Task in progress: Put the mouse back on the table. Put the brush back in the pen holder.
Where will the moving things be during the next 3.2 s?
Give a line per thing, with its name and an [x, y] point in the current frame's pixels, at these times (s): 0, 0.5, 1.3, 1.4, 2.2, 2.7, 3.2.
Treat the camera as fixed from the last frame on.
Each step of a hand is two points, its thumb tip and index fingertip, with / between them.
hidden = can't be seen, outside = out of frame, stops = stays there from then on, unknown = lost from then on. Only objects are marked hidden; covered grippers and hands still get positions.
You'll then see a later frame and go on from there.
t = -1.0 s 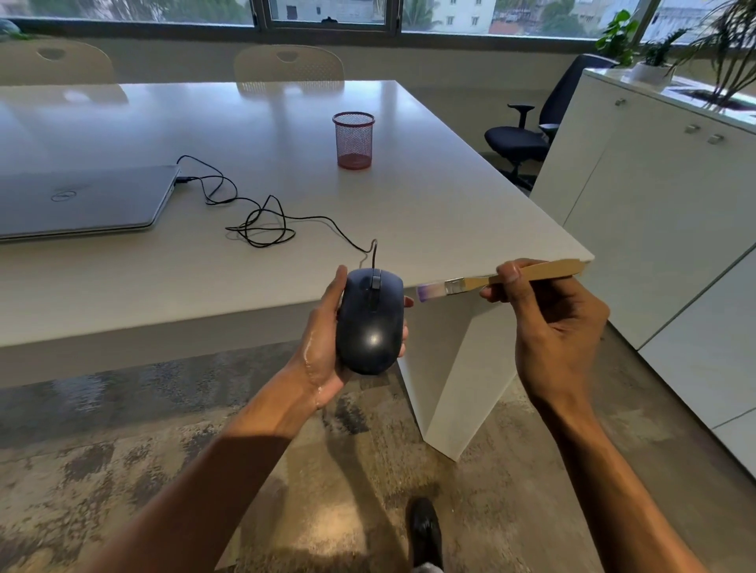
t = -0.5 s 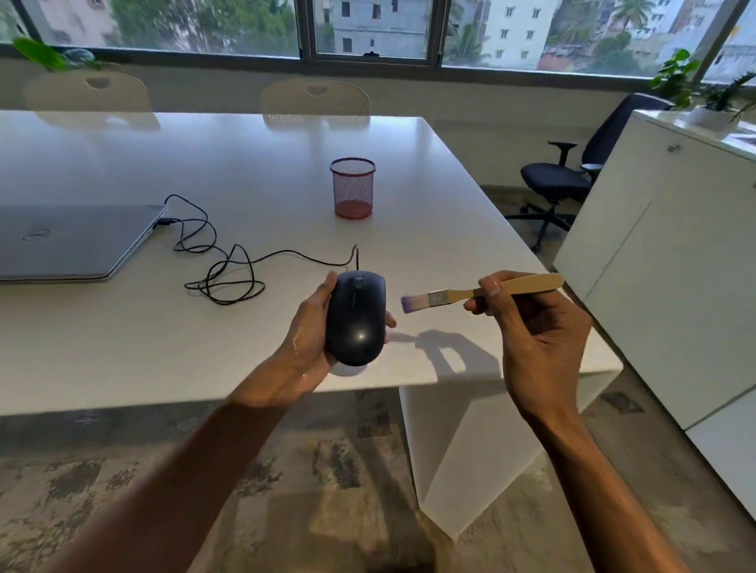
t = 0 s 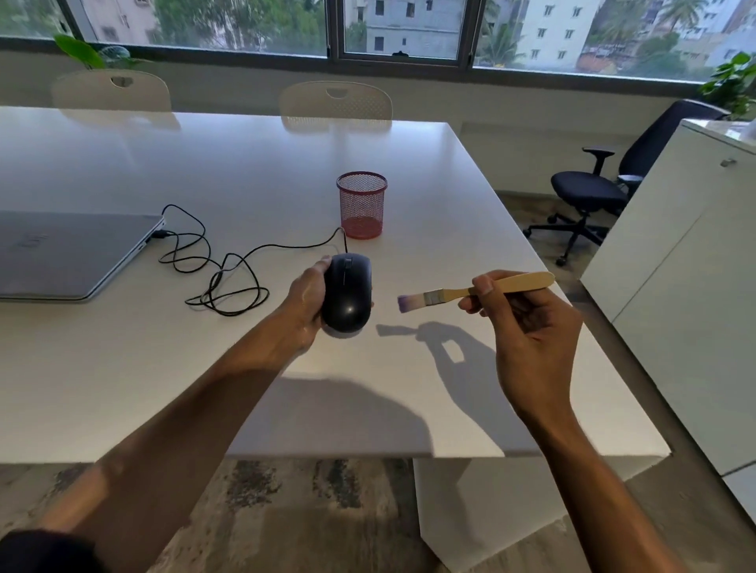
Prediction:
wooden-handled paintbrush: [475, 291] [447, 243] [421, 217] [420, 211] [385, 161] [365, 191] [368, 197]
left hand: [331, 261]/[347, 266] [328, 244]/[340, 247] [325, 253]/[332, 264] [319, 256]/[325, 262] [308, 270]/[308, 258] stops
right hand: [486, 279]/[476, 276] [456, 229]/[446, 229] [430, 202]/[421, 208] [429, 196]/[420, 203] [388, 151]/[387, 162] [355, 174]/[366, 184] [381, 177]/[400, 171]

